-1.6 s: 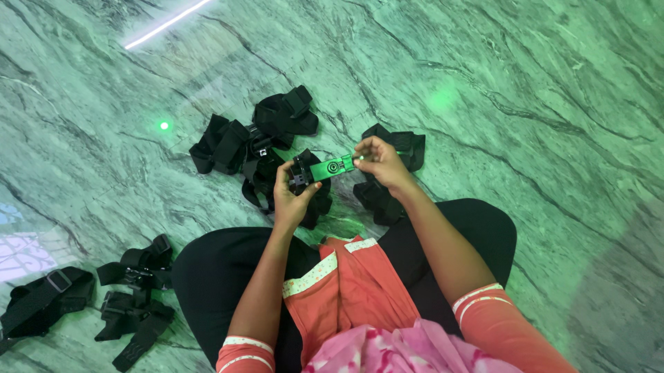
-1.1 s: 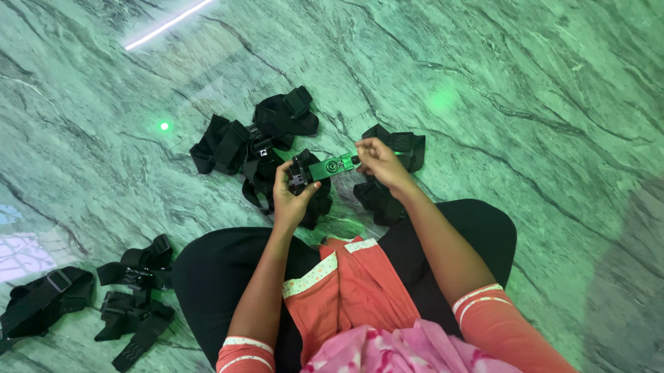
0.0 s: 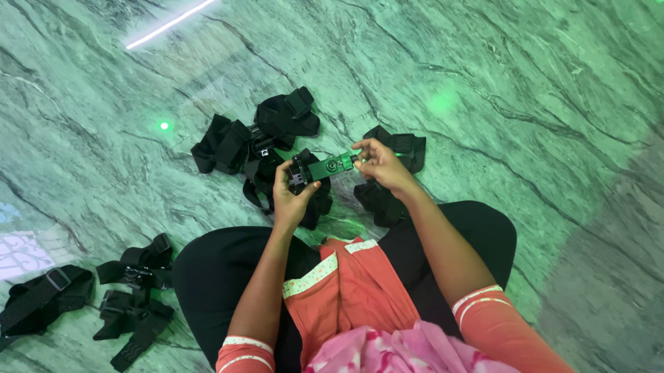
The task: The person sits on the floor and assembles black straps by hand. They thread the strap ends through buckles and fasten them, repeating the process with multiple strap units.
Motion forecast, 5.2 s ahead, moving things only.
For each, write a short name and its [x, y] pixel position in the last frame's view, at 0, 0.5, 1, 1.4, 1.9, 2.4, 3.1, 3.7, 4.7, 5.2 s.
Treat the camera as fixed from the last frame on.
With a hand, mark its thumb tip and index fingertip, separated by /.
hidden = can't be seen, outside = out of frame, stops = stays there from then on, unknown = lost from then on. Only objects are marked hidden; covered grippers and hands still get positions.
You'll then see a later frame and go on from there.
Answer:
right hand: [359, 165]/[356, 153] [356, 153]/[357, 163] [356, 158]/[355, 157] [361, 148]/[355, 159] [354, 160]/[354, 159] [358, 159]/[355, 155] [357, 157]/[354, 156] [357, 160]/[353, 155] [348, 161]/[350, 157] [332, 176]/[335, 166]

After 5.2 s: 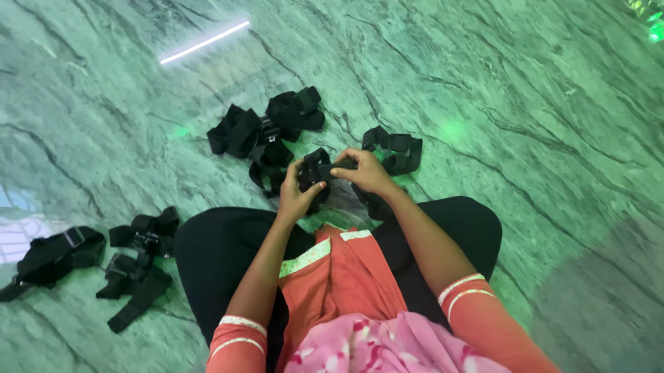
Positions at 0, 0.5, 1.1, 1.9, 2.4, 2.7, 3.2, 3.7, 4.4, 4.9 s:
black head strap with mounting plate: [312, 180] [306, 176] [294, 167] [294, 164] [317, 155] [323, 201] stops
black phone holder clamp: [335, 170] [328, 173] [331, 185] [335, 174] [368, 151] [358, 173] [330, 147] [312, 151] stops
black thumbscrew: hidden hidden hidden hidden hidden [341, 198] [341, 174] [331, 177] stops
left hand: [323, 185]/[306, 163] [275, 169]/[312, 165] [311, 176]/[306, 166] [287, 162]/[301, 155] [249, 162]/[270, 169] [302, 170]/[326, 174] [319, 180]/[323, 164] [307, 164]/[319, 168] [301, 160]/[313, 169] [303, 163]/[319, 168]
right hand: [333, 173]/[336, 165] [337, 187]/[331, 183] [326, 191]/[328, 183] [332, 179]/[330, 170] [365, 157]/[360, 147] [363, 176]/[351, 170] [353, 153]/[346, 159] [331, 177]/[338, 180] [331, 183]/[328, 167] [335, 182]/[331, 166]

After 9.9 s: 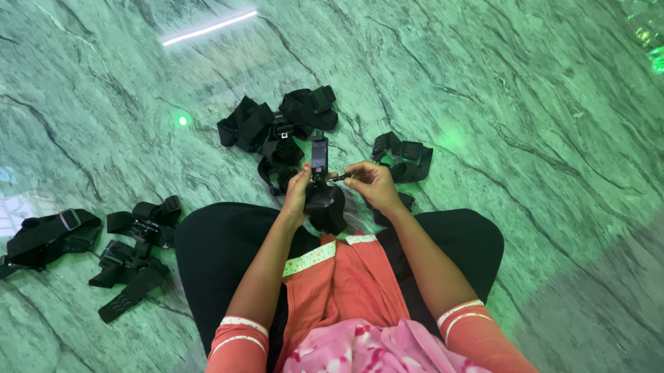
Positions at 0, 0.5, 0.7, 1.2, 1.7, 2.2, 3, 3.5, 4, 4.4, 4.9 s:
black phone holder clamp: [319, 154] [317, 155] [317, 155] [317, 154] [315, 154] [306, 164] [324, 157] [328, 159] [341, 161] [347, 179] [354, 201]
black thumbscrew: [341, 177] [341, 179] [340, 180] [339, 181] [338, 179] [353, 169] [354, 166] [354, 164] [346, 171] [365, 160] [368, 179]
left hand: [305, 163]/[327, 172] [305, 163]/[324, 170] [304, 163]/[324, 171] [307, 165]/[324, 171] [312, 168]/[323, 168] [311, 179]/[321, 164] [333, 192]/[323, 159] [335, 194]/[314, 166] [351, 212]/[334, 174] [337, 199]/[335, 178] [313, 183]/[313, 161]
right hand: [346, 182]/[346, 173] [343, 186]/[344, 176] [342, 187]/[343, 177] [342, 186]/[342, 178] [343, 180]/[344, 177] [354, 175]/[358, 168] [355, 171]/[361, 164] [359, 165]/[356, 161] [357, 165]/[352, 162] [371, 157]/[367, 154] [352, 181]/[368, 183]

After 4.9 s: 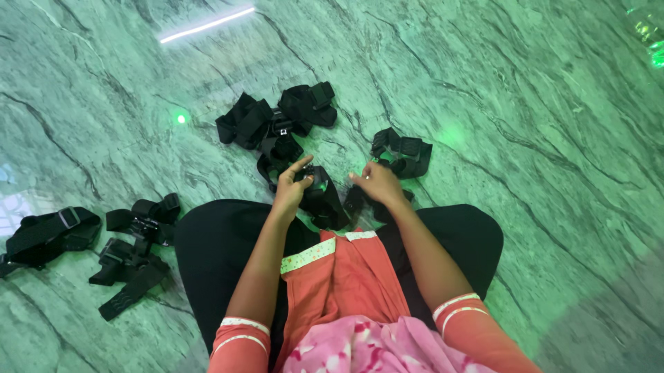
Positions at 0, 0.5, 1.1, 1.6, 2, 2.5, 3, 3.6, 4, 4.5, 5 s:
black head strap with mounting plate: [322, 196] [325, 195] [323, 197] [325, 198] [328, 203] [329, 207] [330, 208] [322, 206] [327, 207] [322, 206] [321, 203]
black phone holder clamp: [354, 198] [352, 176] [352, 164] [354, 163] [356, 162] [355, 162] [352, 161] [350, 165] [350, 163] [338, 163] [321, 152]
left hand: [313, 179]/[313, 157] [314, 173]/[315, 161] [320, 186]/[324, 164] [322, 186]/[333, 175] [327, 191]/[333, 182] [332, 196]/[340, 189] [331, 198]/[336, 191] [318, 183]/[328, 170] [329, 194]/[331, 169] [315, 176]/[323, 175] [307, 166]/[311, 169]
right hand: [352, 178]/[368, 180] [345, 186]/[358, 167] [356, 172]/[350, 155] [355, 170]/[356, 163] [355, 168]/[361, 170] [357, 170]/[353, 168] [350, 177]/[349, 178] [347, 177]/[347, 175] [348, 176]/[351, 178] [342, 180]/[332, 175] [370, 170]/[375, 157]

